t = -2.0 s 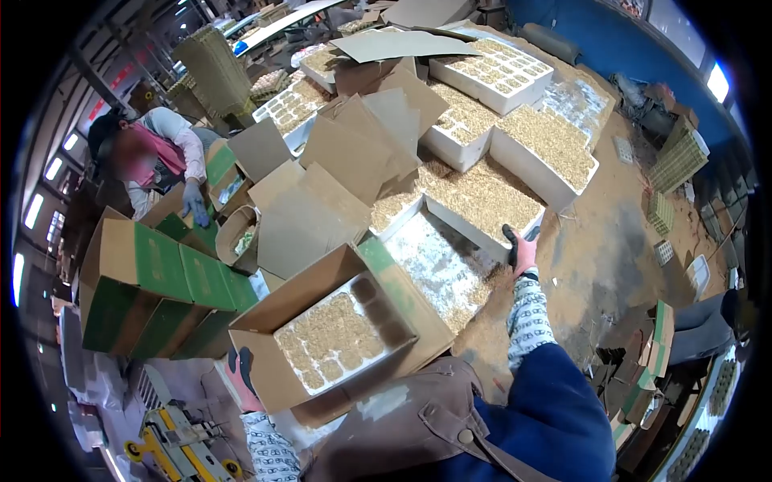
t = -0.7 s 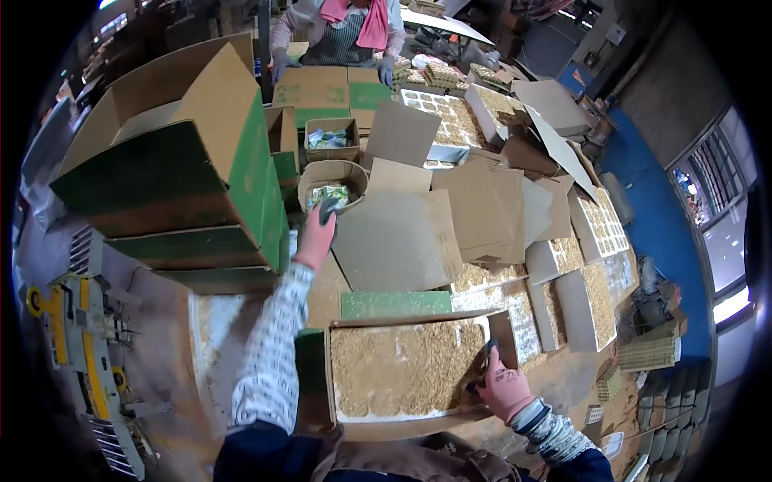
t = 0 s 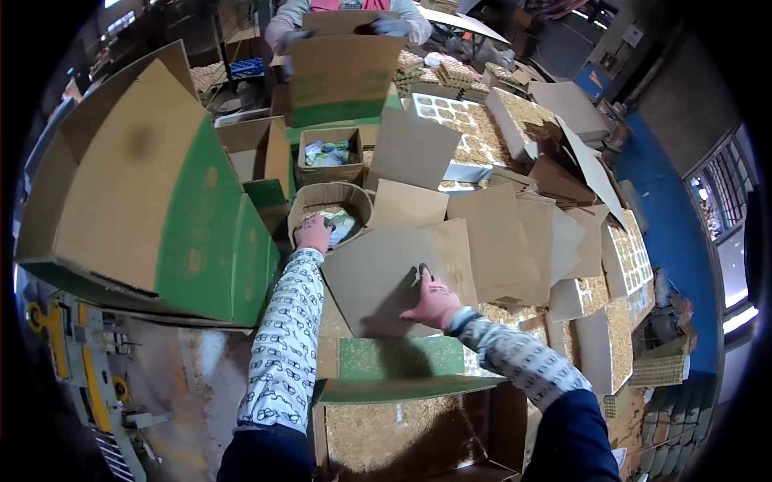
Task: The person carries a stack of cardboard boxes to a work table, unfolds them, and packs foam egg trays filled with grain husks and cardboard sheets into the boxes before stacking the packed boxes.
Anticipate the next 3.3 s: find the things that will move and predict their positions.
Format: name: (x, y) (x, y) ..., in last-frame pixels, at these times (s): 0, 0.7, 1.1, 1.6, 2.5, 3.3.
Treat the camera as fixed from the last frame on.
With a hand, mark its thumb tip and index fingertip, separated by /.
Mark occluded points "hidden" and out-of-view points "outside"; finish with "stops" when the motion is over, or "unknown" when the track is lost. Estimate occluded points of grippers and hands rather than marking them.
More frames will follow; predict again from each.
green and brown cardboard box: (416, 431) (416, 431) (421, 433) (441, 394) (101, 95) (81, 111)
cardboard sheet: (404, 277) (433, 441) (428, 458) hidden hidden hidden
left hand: (330, 229)/(321, 221) outside/(349, 465) (351, 479)/(349, 458) (330, 435)/(338, 424) (42, 277)/(46, 259) (138, 392)/(122, 367)
right hand: (409, 310)/(428, 268) (482, 475)/(470, 468) (524, 429)/(531, 394) (522, 422)/(513, 408) (238, 168)/(213, 154) (419, 370)/(436, 342)

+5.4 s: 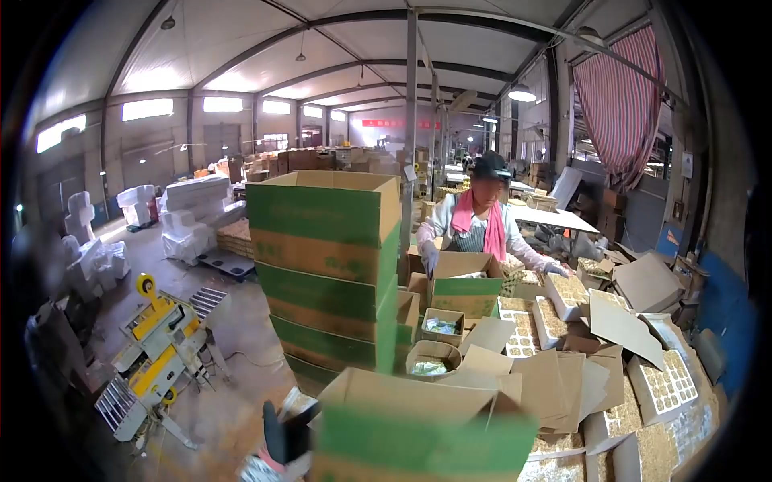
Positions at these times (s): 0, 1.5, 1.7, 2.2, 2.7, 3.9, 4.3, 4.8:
green and brown cardboard box: (422, 434) (408, 460) (418, 464) outside (442, 477) outside outside outside
foam egg tray with husks: hidden (579, 472) (568, 450) (457, 466) (439, 477) outside stops
foam egg tray with husks: (594, 419) (594, 419) (594, 419) (594, 419) (594, 419) (620, 399) (607, 403) (512, 434)
left hand: (308, 429)/(322, 425) (346, 427)/(346, 420) (355, 431)/(354, 424) (363, 453)/(374, 442) (378, 461)/(377, 446) (382, 459)/(373, 450) (368, 462)/(363, 448) (381, 451)/(379, 440)
right hand: outside/(506, 480) outside outside outside outside (629, 408)/(634, 428) (613, 411)/(615, 418) outside/(580, 475)

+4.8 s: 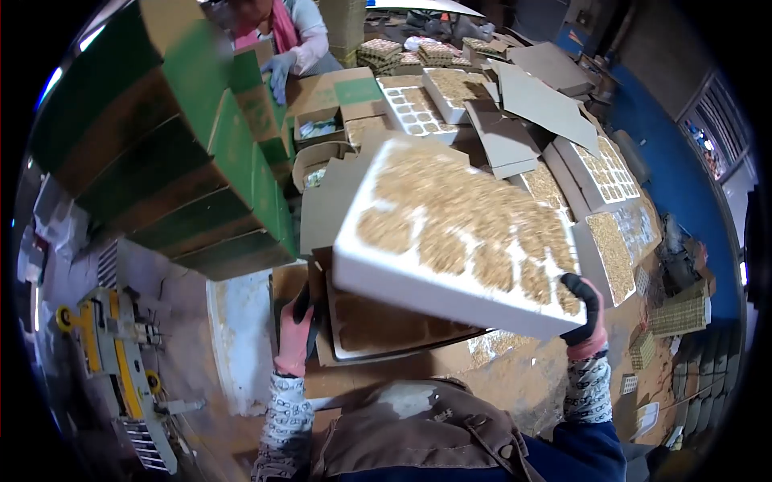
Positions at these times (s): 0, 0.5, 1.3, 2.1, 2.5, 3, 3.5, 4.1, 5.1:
green and brown cardboard box: (386, 331) (405, 311) (397, 317) (397, 317) (397, 317) (397, 317) (397, 317) (386, 312) outside
foam egg tray with husks: (458, 235) (403, 305) (387, 318) (387, 318) (387, 318) (387, 318) (387, 318) hidden hidden
cardboard sheet: hidden (424, 165) (424, 165) (493, 181) (498, 190) (446, 176) (397, 317) hidden hidden
left hand: (311, 309)/(303, 296) (317, 319)/(304, 295) (310, 177)/(307, 167) (327, 187)/(316, 180) (321, 175)/(313, 170) (378, 334)/(383, 312) (309, 337)/(295, 317) (348, 337)/(351, 314) (110, 141)/(121, 104)
right hand: (554, 303)/(567, 283) (476, 311)/(476, 276) (368, 235)/(348, 207) (462, 214)/(482, 195) (476, 226)/(476, 225) (467, 192)/(471, 177) (488, 293)/(478, 264) (441, 300)/(439, 277) (496, 106)/(476, 86)

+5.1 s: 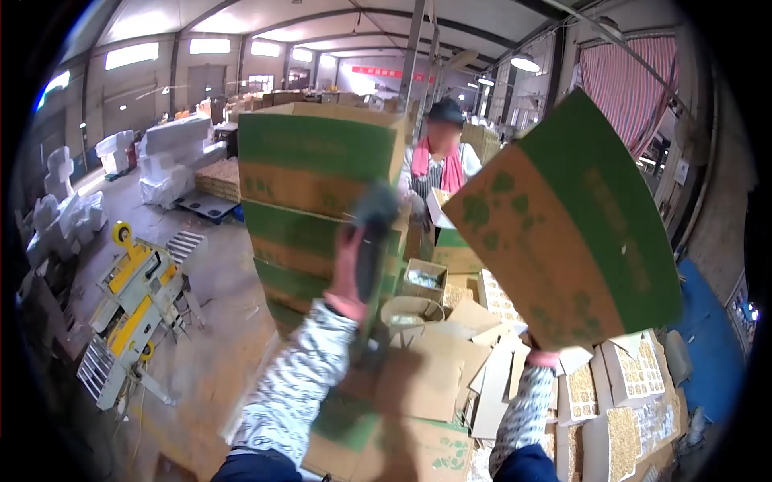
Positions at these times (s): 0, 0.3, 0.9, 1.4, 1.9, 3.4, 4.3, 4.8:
green and brown cardboard box: (567, 229) (470, 109) (400, 158) stops
green and brown cardboard box: (386, 440) (386, 440) (386, 440) (381, 435) (459, 472) (536, 457) (553, 455) (537, 454)
left hand: (358, 221)/(371, 203) (242, 150)/(244, 142) (250, 153)/(245, 140) (309, 431)/(302, 409) (377, 478)/(369, 454) (456, 469)/(454, 423) (461, 433)/(463, 415) (449, 429)/(447, 417)
right hand: (562, 312)/(554, 295) (499, 204)/(491, 191) (401, 178)/(402, 158) (455, 466)/(463, 463) outside (554, 412)/(564, 390) (633, 468)/(627, 474) (627, 471)/(626, 466)

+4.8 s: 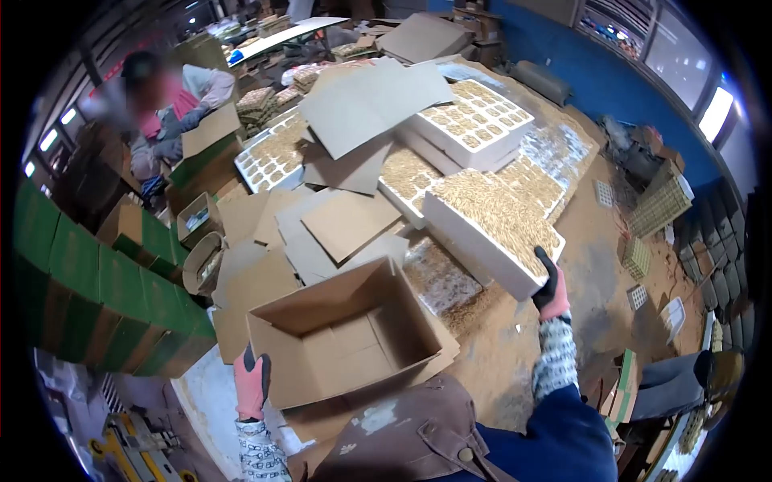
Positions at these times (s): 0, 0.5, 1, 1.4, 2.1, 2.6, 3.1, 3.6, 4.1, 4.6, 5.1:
green and brown cardboard box: (344, 334) (360, 389) (351, 345) (344, 342) (355, 337) (306, 356) (350, 346) stops
foam egg tray with husks: (492, 229) (336, 331) (362, 335) (352, 341) (352, 341) (352, 341) hidden hidden hidden hidden hidden
foam egg tray with husks: hidden (495, 224) (495, 224) (495, 224) (503, 228) (391, 267) (350, 345) (337, 350) stops
cardboard sheet: hidden hidden hidden hidden hidden hidden hidden hidden (295, 223) (285, 208) (290, 212)
large brown cardboard sheet: (253, 295) (253, 295) (253, 295) (253, 295) (253, 295) (253, 295) (253, 295) (253, 311) (280, 248) (290, 264) (290, 264)
round cardboard basket of leaflets: (204, 264) (204, 264) (204, 264) (204, 264) (204, 264) (204, 264) (204, 264) (204, 264) (204, 264) (157, 269) (267, 455)
left hand: (260, 358)/(254, 347) (257, 366)/(269, 356) (275, 371)/(268, 356) (280, 375)/(268, 356) (340, 393)/(337, 388) (260, 352)/(251, 325) (268, 376)/(256, 362) (224, 346)/(223, 346) (192, 281)/(190, 287) (147, 307)/(139, 305) (233, 462)/(233, 458)
right hand: (542, 252)/(536, 242) (402, 319)/(387, 303) (408, 318)/(407, 302) (401, 340)/(400, 312) (531, 254)/(531, 248) (504, 299)/(498, 285) (410, 322)/(403, 285) (253, 274)/(255, 249) (293, 279)/(271, 247) (283, 241)/(263, 208) (301, 196)/(300, 180)

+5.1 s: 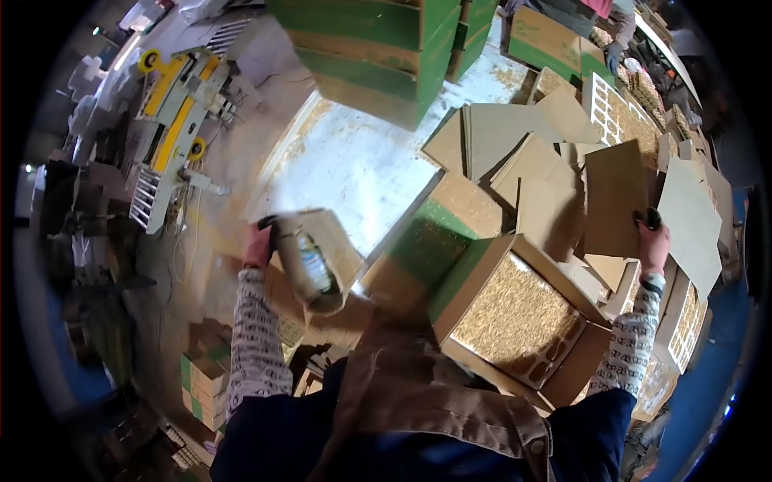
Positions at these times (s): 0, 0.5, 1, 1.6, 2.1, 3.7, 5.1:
green and brown cardboard box: (519, 319) (519, 319) (519, 319) (519, 319) (535, 332) (324, 118) hidden
green and brown cardboard box: (428, 241) (428, 241) (428, 241) (428, 241) (428, 241) (479, 270) (543, 301)
cardboard sheet: (615, 199) (648, 271) (641, 291) (574, 287) (541, 343) (541, 343) hidden
round cardboard basket of leaflets: (314, 259) (338, 231) (336, 229) (336, 229) (336, 229) (336, 229) hidden
left hand: (275, 224)/(278, 219) (324, 228)/(312, 205) (326, 225)/(325, 207) (479, 345)/(502, 325) (484, 321)/(505, 299) (411, 305)/(413, 266) (490, 347)/(527, 322)
right hand: (641, 220)/(650, 212) (664, 307)/(670, 300) (648, 334)/(657, 324) (585, 376)/(592, 366) (584, 369)/(594, 350) (515, 355)/(533, 355) (545, 345)/(558, 321)

